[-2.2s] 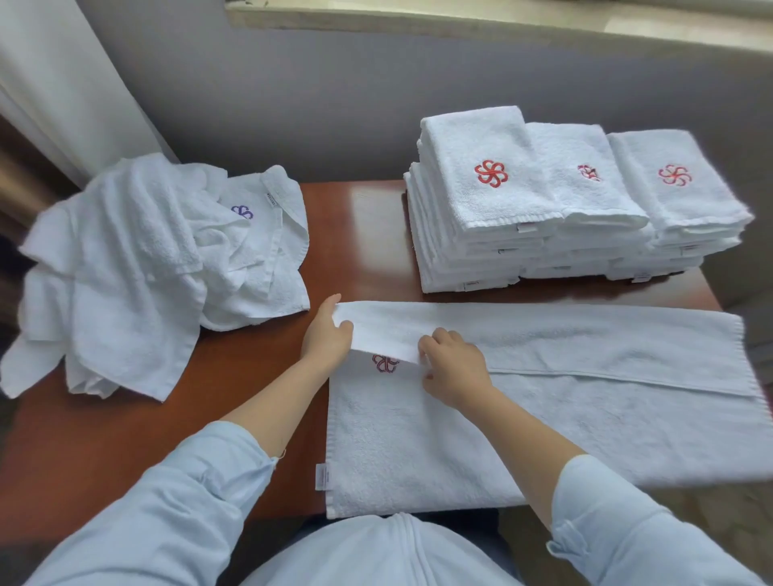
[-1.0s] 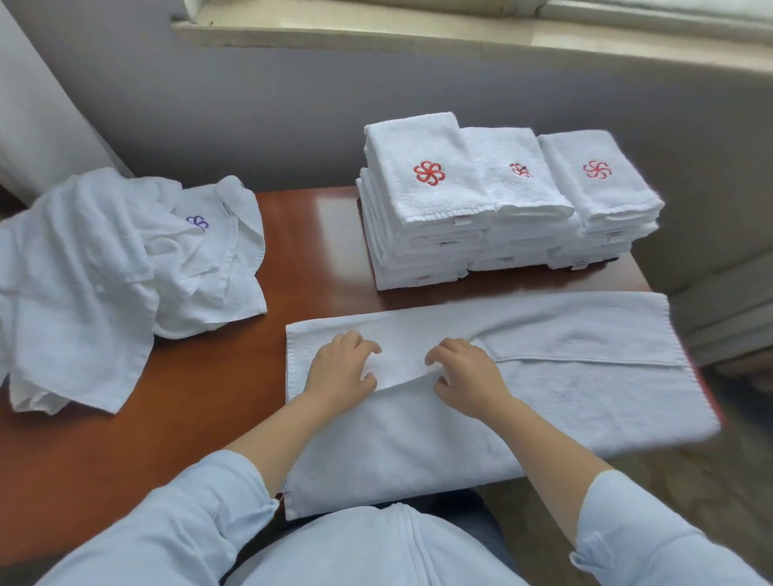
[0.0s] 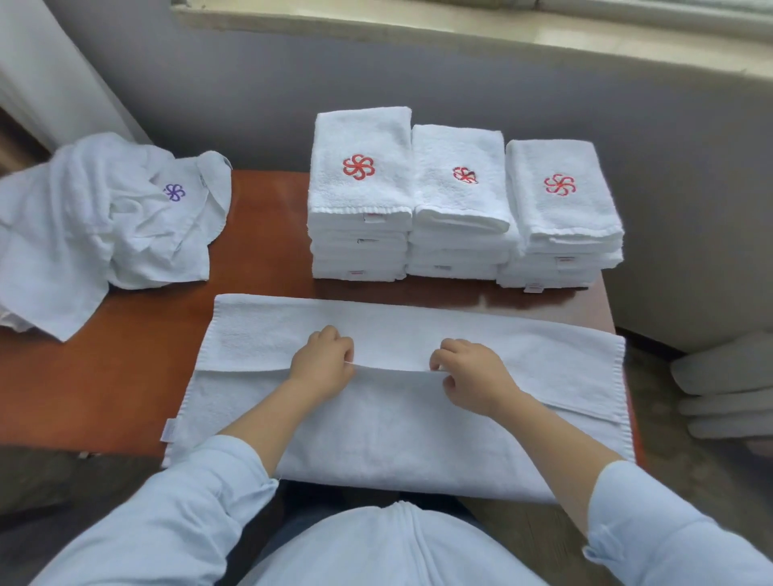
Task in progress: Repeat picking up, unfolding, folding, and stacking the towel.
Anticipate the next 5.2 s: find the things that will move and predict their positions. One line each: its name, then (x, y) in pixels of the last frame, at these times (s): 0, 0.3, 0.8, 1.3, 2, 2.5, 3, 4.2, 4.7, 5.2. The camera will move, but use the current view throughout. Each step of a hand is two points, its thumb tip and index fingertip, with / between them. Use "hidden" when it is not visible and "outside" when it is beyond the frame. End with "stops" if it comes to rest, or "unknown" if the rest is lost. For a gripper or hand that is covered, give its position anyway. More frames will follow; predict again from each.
white towel with red flower: (405, 393) (405, 393) (392, 397) (404, 399) (401, 387) (408, 380) (399, 391) (418, 388) (418, 357) (416, 353)
left hand: (344, 360)/(347, 359) (367, 374)/(372, 362) (488, 400)/(507, 371) (518, 405)/(515, 380) (498, 370)/(463, 316) (479, 373)/(463, 327) (462, 493)/(469, 430) (467, 387)/(461, 388) (470, 315)/(465, 321) (468, 332)/(460, 316)
right hand: (460, 380)/(440, 371) (467, 391)/(444, 373) (570, 414)/(555, 396) (618, 416)/(597, 413) (512, 375)/(521, 332) (529, 379)/(533, 340) (547, 495)/(550, 445) (561, 430)/(568, 431) (615, 349)/(594, 338) (548, 351)/(533, 342)

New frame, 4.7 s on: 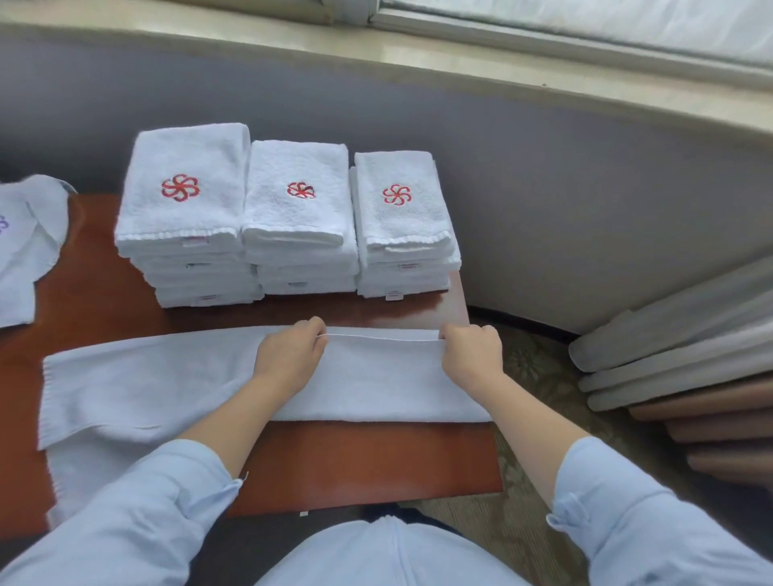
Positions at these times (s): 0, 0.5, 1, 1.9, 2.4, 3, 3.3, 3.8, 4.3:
white towel with red flower: (266, 381) (269, 375) (297, 370) (272, 386) (247, 385) (262, 381) (259, 381) (246, 382) (241, 384)
left hand: (320, 330)/(317, 337) (328, 347)/(321, 331) (215, 425)/(198, 410) (83, 528)/(94, 514) outside (14, 394)/(44, 345) (132, 415)/(145, 371) (103, 420)/(118, 365) (233, 422)/(240, 384)
right hand: (462, 347)/(446, 338) (404, 357)/(393, 349) (280, 388)/(261, 384) (184, 442)/(184, 445) (130, 388)/(139, 387) (160, 361)/(152, 341) (194, 391)/(186, 373) (194, 414)/(210, 368) (287, 436)/(289, 402)

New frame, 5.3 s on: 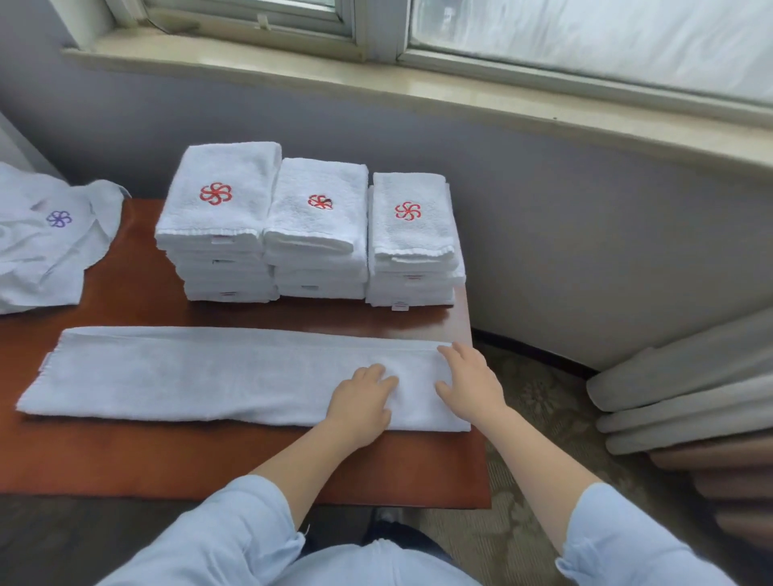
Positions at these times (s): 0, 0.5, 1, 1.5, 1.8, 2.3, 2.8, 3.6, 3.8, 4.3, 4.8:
white towel with red flower: (254, 378) (269, 376) (228, 368) (186, 368) (183, 371) (188, 375) (201, 387) (186, 385) (158, 386) (110, 388) (156, 377)
left hand: (386, 406)/(393, 374) (402, 396)/(407, 361) (398, 339)/(397, 328) (256, 349)/(254, 334) (235, 355)/(235, 341) (236, 397)/(253, 344) (249, 412)/(263, 350) (81, 366)/(122, 352) (66, 368)/(101, 340) (54, 363)/(62, 373) (154, 332)/(159, 336)
right hand: (438, 378)/(442, 344) (449, 373)/(453, 364) (379, 334)/(384, 331) (300, 332)/(289, 318) (276, 371)/(280, 332) (259, 399)/(279, 341) (278, 408)/(289, 344) (105, 415)/(115, 395) (29, 440)/(52, 416) (6, 383)/(57, 381) (139, 376)/(144, 374)

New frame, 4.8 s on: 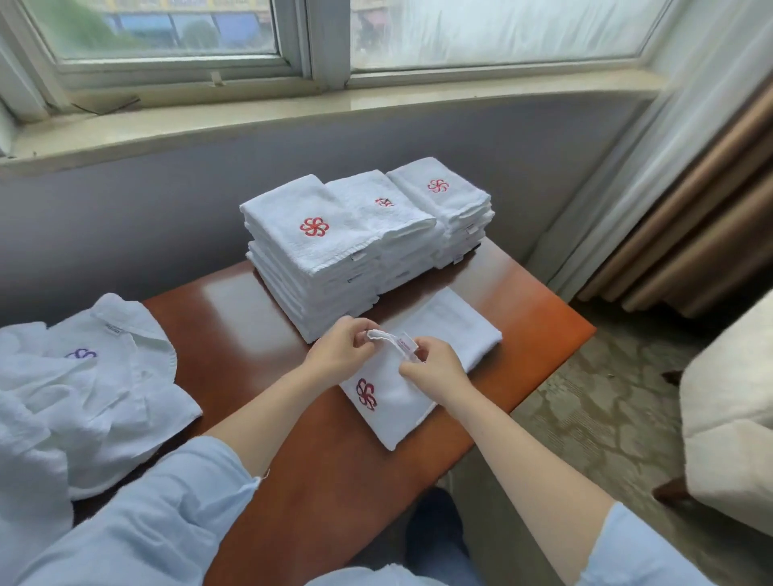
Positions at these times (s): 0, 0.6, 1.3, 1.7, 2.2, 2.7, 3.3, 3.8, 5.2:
white towel with red flower: (417, 362) (446, 342) (439, 342) (434, 349) (434, 384) (434, 387) (456, 389) (473, 304) (377, 194)
left hand: (379, 340)/(384, 342) (459, 280)/(457, 283) (457, 295)/(446, 291) (470, 346)/(453, 324) (442, 411)/(405, 377) (422, 414)/(399, 394) (466, 430)/(421, 394) (488, 340)/(453, 288) (379, 216)/(346, 182)
right hand: (407, 369)/(406, 367) (478, 299)/(478, 301) (471, 316)/(478, 303) (485, 330)/(482, 317) (492, 410)/(482, 408) (464, 375)/(444, 350) (496, 373)/(455, 351) (523, 301)/(482, 268) (417, 195)/(388, 172)

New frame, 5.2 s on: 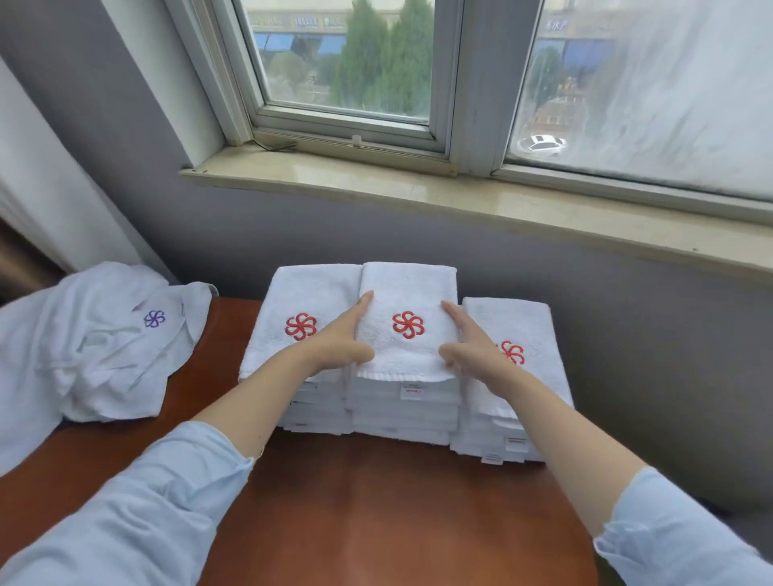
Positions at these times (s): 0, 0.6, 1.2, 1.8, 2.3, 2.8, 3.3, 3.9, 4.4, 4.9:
white towel with red flower: (42, 350) (42, 350) (42, 350) (42, 350) (42, 350) (81, 336) (59, 337) (55, 434) (124, 520) (204, 526)
left hand: (363, 358)/(370, 297) (363, 363)/(364, 309) (283, 396)/(268, 339) outside outside (65, 318)/(57, 311) (13, 317)/(10, 321) (22, 464)/(19, 472) outside outside
right hand: (445, 357)/(437, 306) (445, 363)/(440, 341) (314, 391)/(296, 334) outside (37, 352)/(22, 313) (99, 296)/(73, 277) (73, 306)/(71, 307) (80, 462)/(77, 466) outside/(156, 585) outside/(334, 578)

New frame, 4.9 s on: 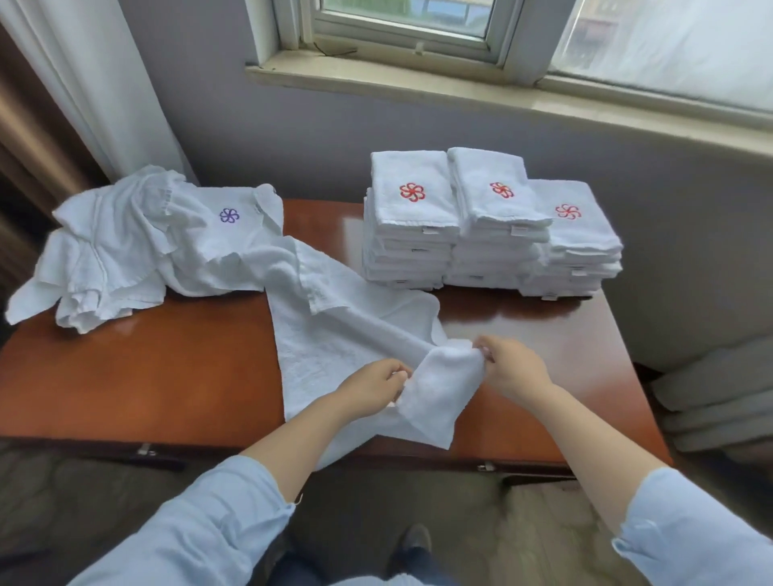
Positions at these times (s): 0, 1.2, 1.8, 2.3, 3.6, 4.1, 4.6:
white towel with red flower: (356, 344) (393, 367) (418, 377) (436, 380) (373, 372) (374, 367) (379, 378)
left hand: (404, 372)/(414, 382) (500, 435)/(486, 397) (476, 397)/(482, 386) (446, 383)/(455, 377) (265, 368)/(273, 371) (277, 333)/(283, 337) (393, 352)/(407, 341)
right hand: (485, 359)/(476, 354) (515, 415)/(506, 397) (591, 414)/(574, 403) (492, 400)/(480, 364) (319, 276)/(323, 278) (319, 304)/(310, 300) (450, 366)/(450, 351)

